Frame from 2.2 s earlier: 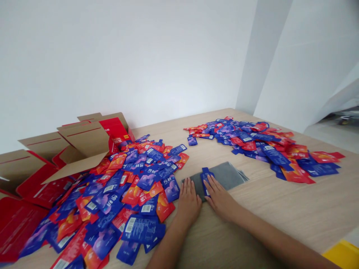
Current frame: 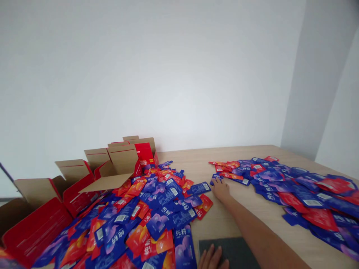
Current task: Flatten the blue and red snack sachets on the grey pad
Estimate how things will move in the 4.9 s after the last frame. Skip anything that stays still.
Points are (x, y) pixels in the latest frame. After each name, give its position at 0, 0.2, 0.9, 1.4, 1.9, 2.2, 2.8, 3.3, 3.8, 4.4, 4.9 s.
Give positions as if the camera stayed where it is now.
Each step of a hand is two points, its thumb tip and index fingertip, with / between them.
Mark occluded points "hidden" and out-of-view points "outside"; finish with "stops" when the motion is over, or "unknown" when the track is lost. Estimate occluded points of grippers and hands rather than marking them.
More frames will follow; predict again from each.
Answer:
blue snack sachet: (216, 180) (216, 180) outside (263, 258) (241, 254) (257, 255) (227, 259) (229, 260) (232, 258) (223, 259) (235, 263)
right hand: (215, 185)/(211, 179) (219, 186)/(213, 183) outside outside/(252, 245) outside/(235, 246) outside/(253, 243) outside/(226, 252) outside/(229, 253) outside/(229, 250) outside/(222, 247) outside/(234, 250)

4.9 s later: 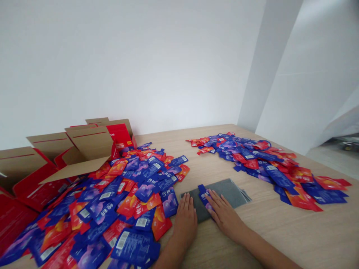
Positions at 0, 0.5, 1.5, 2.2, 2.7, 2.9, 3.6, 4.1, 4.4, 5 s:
blue snack sachet: (205, 197) (199, 196) (208, 207) (205, 209) (157, 176) hidden hidden hidden hidden hidden
red snack sachet: (330, 183) (330, 183) (330, 183) (330, 183) (330, 183) (313, 180) (277, 173) (253, 169) (209, 187) (207, 189)
blue snack sachet: (329, 197) (329, 197) (324, 190) (277, 176) (267, 169) (279, 172) (230, 159) hidden hidden hidden
bunch of blue and red sachets: (294, 186) (294, 186) (290, 181) (231, 154) (224, 154) stops
left hand: (192, 209)/(193, 197) (196, 212)/(197, 197) (213, 227)/(212, 205) (206, 221)/(210, 210) (155, 187)/(161, 171) (142, 173)/(134, 160) (203, 227)/(209, 208) (202, 222)/(203, 203) (202, 222)/(197, 202) (200, 220)/(194, 202)
right hand: (209, 208)/(204, 194) (203, 205)/(198, 193) (283, 179)/(295, 174) (229, 152)/(238, 152) (268, 162)/(270, 157) unknown

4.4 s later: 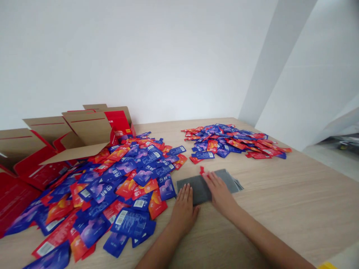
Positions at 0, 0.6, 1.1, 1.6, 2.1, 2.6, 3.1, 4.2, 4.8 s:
red snack sachet: (204, 175) (203, 178) (209, 179) (197, 189) (205, 180) (199, 184) (199, 186) (200, 185) (168, 175)
right hand: (214, 190)/(203, 176) (202, 189)/(201, 178) (211, 188)/(207, 176) (200, 189)/(195, 177) (208, 189)/(204, 178) (202, 197)/(195, 185) (204, 203)/(196, 189) (203, 201)/(195, 189) (190, 157)/(188, 149)

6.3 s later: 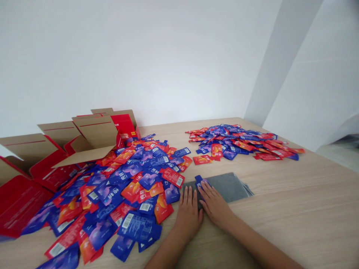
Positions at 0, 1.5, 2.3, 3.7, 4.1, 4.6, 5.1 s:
blue snack sachet: (201, 186) (207, 186) (205, 182) (201, 181) (207, 192) hidden hidden
red snack sachet: (203, 159) (203, 159) (203, 159) (203, 159) (203, 159) (195, 160) (202, 167)
right hand: (201, 202)/(197, 188) (206, 202)/(200, 188) (202, 193)/(200, 183) (201, 188)/(201, 177) (215, 203)/(207, 190) (190, 157)/(186, 150) (201, 169)/(196, 167)

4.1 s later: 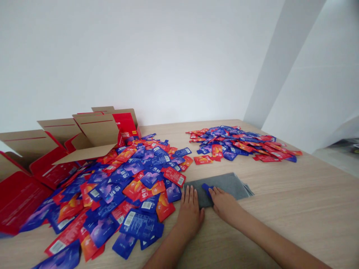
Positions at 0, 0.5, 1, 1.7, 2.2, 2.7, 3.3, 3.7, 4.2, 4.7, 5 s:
red snack sachet: (203, 159) (197, 160) (204, 167) (206, 182) (208, 182) (221, 187) (211, 182) (207, 190) (205, 188) (220, 190) (216, 184)
right hand: (216, 202)/(208, 190) (191, 156)/(188, 150) (203, 169)/(197, 166) (200, 191)/(199, 180) (205, 194)/(202, 182) (224, 186)/(215, 179) (210, 192)/(207, 179) (208, 201)/(203, 187) (200, 200)/(200, 183) (222, 181)/(216, 169) (211, 197)/(208, 183)

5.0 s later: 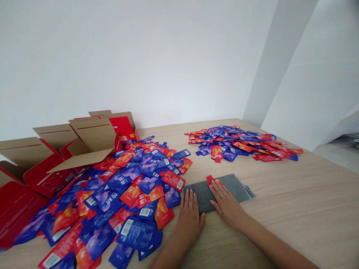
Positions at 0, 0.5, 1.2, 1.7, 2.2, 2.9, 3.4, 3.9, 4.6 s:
red snack sachet: (215, 186) (206, 174) (148, 180) stops
red snack sachet: (217, 152) (217, 152) (216, 151) (211, 167) (203, 183) (199, 186) (215, 181) (201, 189) (231, 182)
right hand: (211, 200)/(208, 186) (211, 180)/(204, 172) (214, 156)/(222, 149) (211, 158)/(209, 156) (203, 188)/(199, 178) (201, 197)/(198, 185) (222, 188)/(215, 175) (208, 200)/(198, 190) (226, 190)/(223, 181)

